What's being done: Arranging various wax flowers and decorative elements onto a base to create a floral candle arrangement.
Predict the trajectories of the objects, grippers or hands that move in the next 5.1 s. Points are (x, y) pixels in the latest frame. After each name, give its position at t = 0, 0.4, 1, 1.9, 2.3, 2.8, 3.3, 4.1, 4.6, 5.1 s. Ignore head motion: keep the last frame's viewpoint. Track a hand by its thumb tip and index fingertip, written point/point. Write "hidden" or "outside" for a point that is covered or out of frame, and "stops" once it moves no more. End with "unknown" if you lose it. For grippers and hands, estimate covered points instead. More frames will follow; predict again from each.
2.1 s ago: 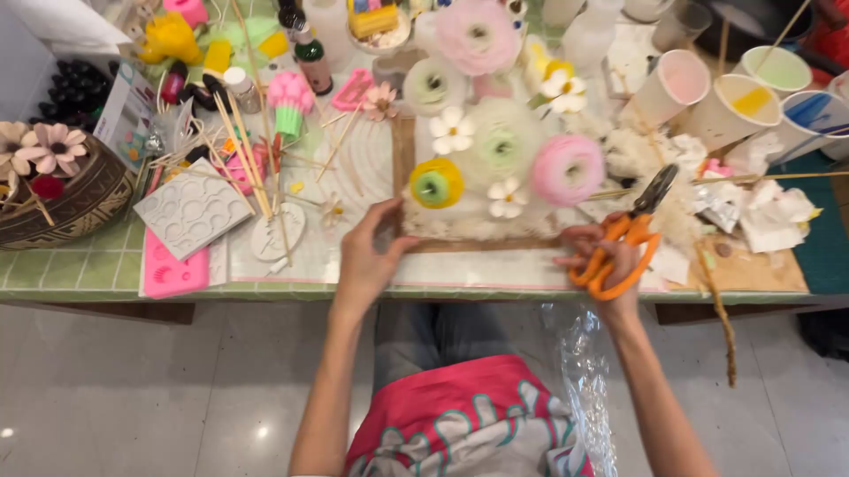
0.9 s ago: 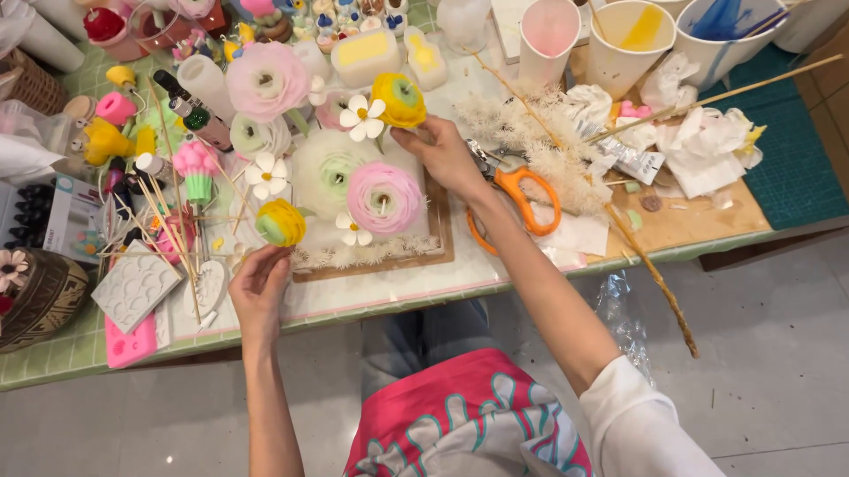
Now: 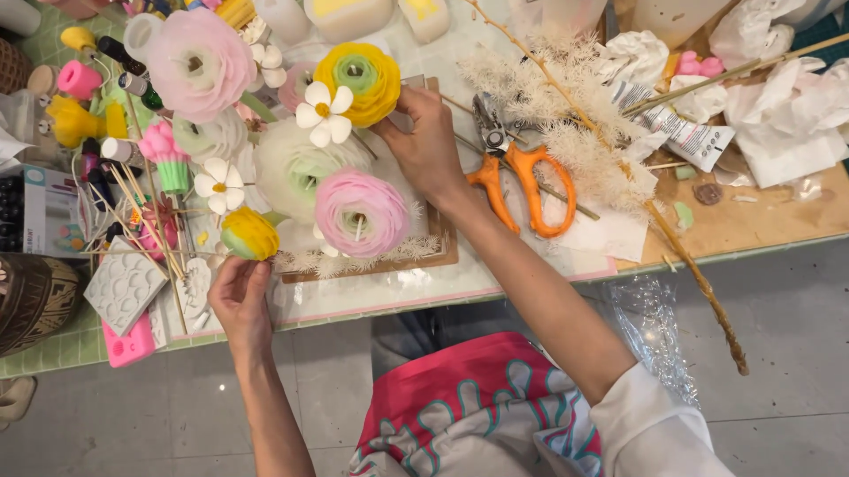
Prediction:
large yellow wax flower: (358, 82) (356, 75) (373, 70) (375, 59) (380, 58) (376, 61) (376, 65) (374, 55) (369, 69) (373, 68)
left hand: (264, 265)/(257, 250) (266, 266)/(258, 251) (274, 271)/(267, 252) (273, 281)/(271, 261) (273, 278)/(272, 258) (273, 278)/(272, 258) (273, 278)/(271, 260) (275, 275)/(273, 257) (280, 266)/(275, 247) (275, 265)/(271, 248)
right hand: (363, 122)/(362, 103) (360, 123)/(360, 107) (377, 122)/(375, 99) (391, 113)/(390, 100) (400, 113)/(393, 96) (387, 118)/(383, 103) (390, 128)/(382, 107) (395, 119)/(385, 97) (401, 124)/(394, 98) (404, 111)/(392, 91)

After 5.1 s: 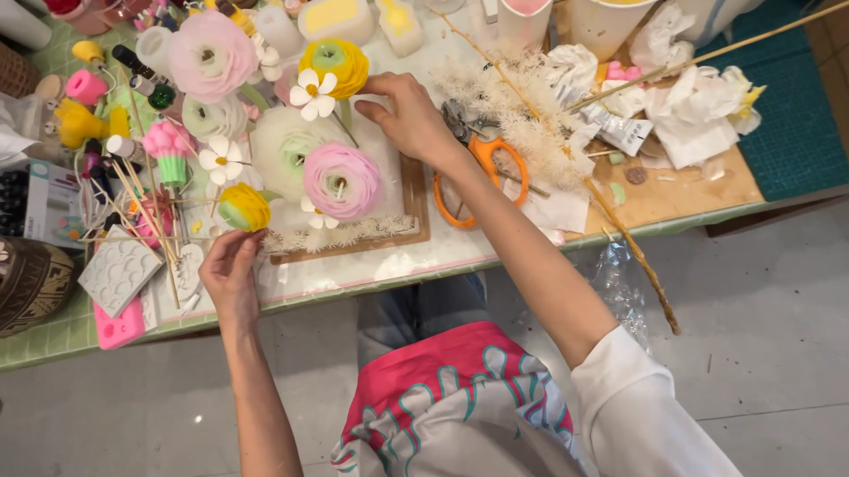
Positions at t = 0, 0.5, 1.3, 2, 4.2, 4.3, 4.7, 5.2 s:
large yellow wax flower: (333, 66) (328, 62) (319, 67) (297, 50) stops
left hand: (249, 243)/(246, 228) (253, 242)/(250, 230) (253, 238)/(252, 223) (248, 241)/(251, 227) outside outside outside unknown
right hand: (360, 104)/(351, 88) (343, 107)/(342, 89) (356, 106)/(348, 93) (369, 148)/(362, 122) unknown

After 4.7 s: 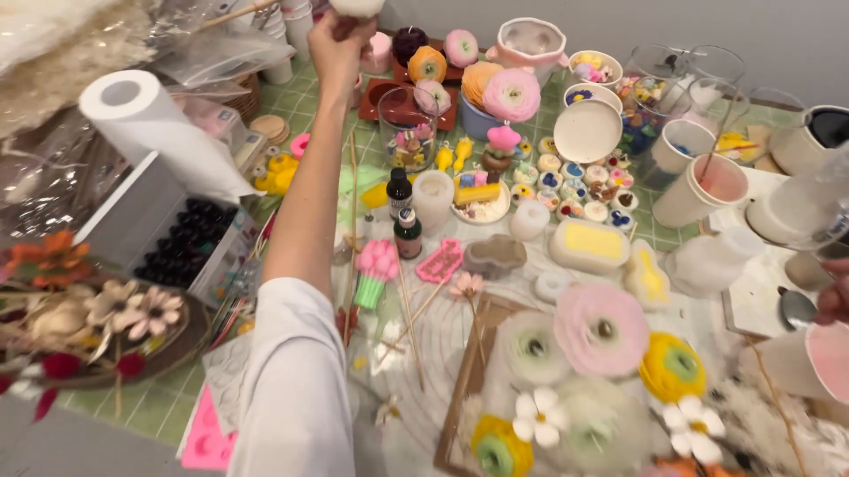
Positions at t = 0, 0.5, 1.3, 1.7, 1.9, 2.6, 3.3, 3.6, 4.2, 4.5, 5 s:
white wax flower with green center: (356, 5) (477, 139) outside (688, 407) (656, 401) (626, 380) (614, 371) stops

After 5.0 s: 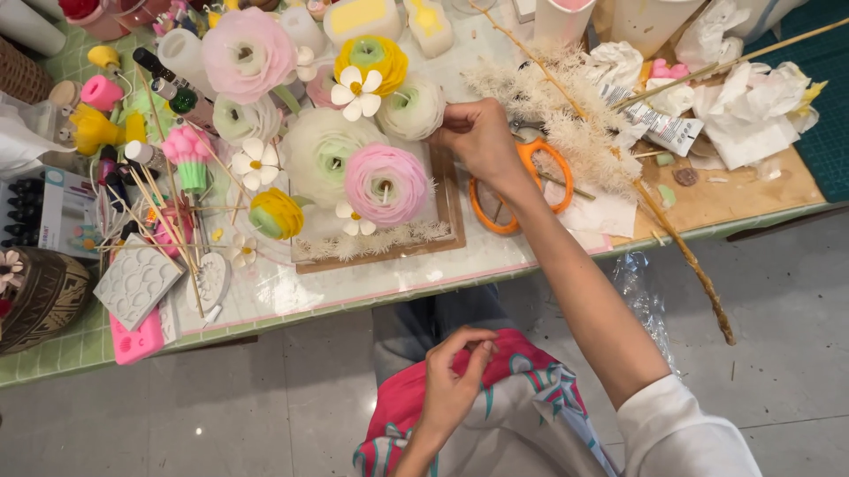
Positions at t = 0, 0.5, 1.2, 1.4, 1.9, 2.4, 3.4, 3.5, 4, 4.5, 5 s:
white wax flower with green center: (410, 106) (415, 102) (432, 81) (431, 78) (417, 89) (446, 65) (423, 66) (422, 63) (410, 63) (411, 70) (409, 78)
large yellow wax flower: (370, 64) (370, 64) (370, 64) (370, 64) (370, 64) (357, 63) (333, 63) (332, 64) (326, 70) stops
left hand: (487, 343)/(494, 336) (486, 344)/(492, 337) (486, 343)/(494, 334) (485, 343)/(491, 336) (482, 350)/(490, 340) (387, 51)/(405, 17) (364, 58)/(378, 47) (361, 59)/(378, 46) (355, 65)/(372, 45) (349, 62)/(370, 48) (349, 67)/(368, 51)
right hand: (431, 135)/(418, 116) (431, 131)/(421, 111) (433, 123)/(429, 103) (431, 118)/(427, 96) (414, 120)/(411, 88) (420, 100)/(417, 80) (405, 100)/(404, 76) (404, 99)/(403, 76) (398, 99)/(394, 79) (399, 107)/(395, 87) (402, 114)/(394, 96)

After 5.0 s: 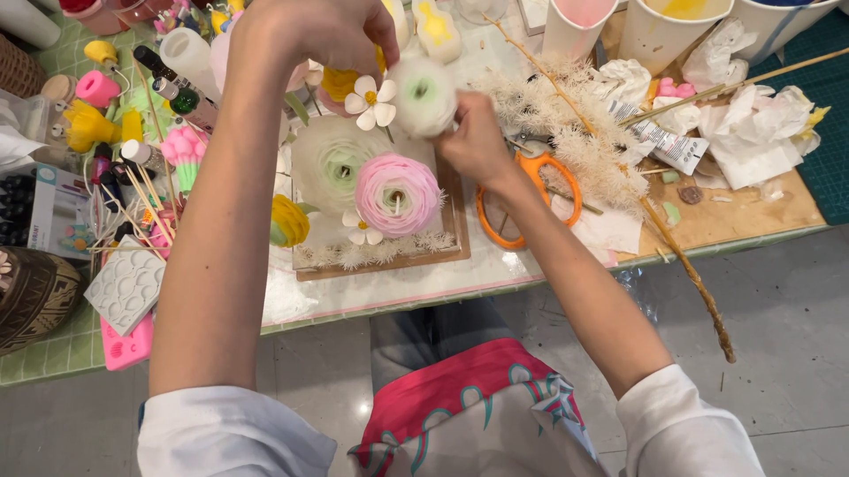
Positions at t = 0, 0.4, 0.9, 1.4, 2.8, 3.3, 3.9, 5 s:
white wax flower with green center: (423, 95) (415, 108) (415, 112) (414, 112) (437, 122) (435, 124) (432, 116) (453, 109)
large yellow wax flower: (345, 85) (345, 86) (346, 86) (347, 84) (362, 79) (372, 72) (370, 75) (391, 73)
left hand: (365, 85)/(384, 69) (367, 88)/(383, 71) (368, 87)/(385, 67) (375, 90)/(388, 66) (392, 81)/(366, 51) (400, 75)/(371, 41) (400, 57)/(376, 29) (272, 274)/(259, 256)
right hand: (414, 130)/(407, 113) (409, 141)/(408, 116) (405, 142)/(408, 115) (410, 140)/(407, 118) (423, 146)/(422, 126) (422, 151)/(417, 128) (429, 145)/(422, 125) (460, 149)/(456, 132)

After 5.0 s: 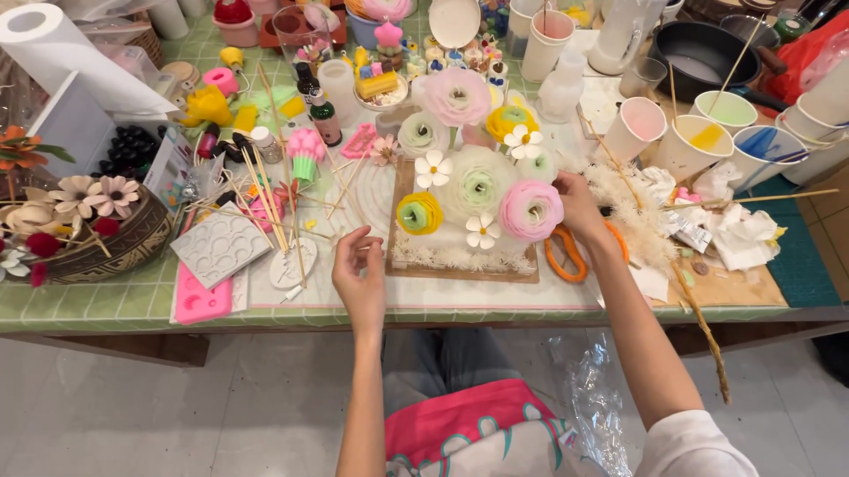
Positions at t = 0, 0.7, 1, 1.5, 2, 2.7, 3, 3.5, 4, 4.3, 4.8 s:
thin wooden stick: hidden hidden hidden hidden hidden hidden hidden (318, 212) (614, 237) (576, 177) (563, 151)
left hand: (374, 246)/(367, 229) (384, 249)/(382, 235) (388, 250)/(386, 237) (387, 250)/(387, 237) (388, 246)/(388, 235) (365, 239)/(364, 229) (269, 207)/(267, 199) (325, 181)/(319, 184) (575, 287)/(570, 274) (567, 310)/(567, 287) (551, 317)/(551, 303)
right hand: (532, 194)/(529, 183) (523, 195)/(520, 187) (519, 198)/(519, 188) (555, 186)/(547, 167) (615, 165)/(551, 151) (554, 212)/(551, 204) (553, 194)/(555, 189) (587, 191)/(581, 182) (604, 252)/(599, 243) (592, 160)/(585, 154) (565, 141)/(560, 136)

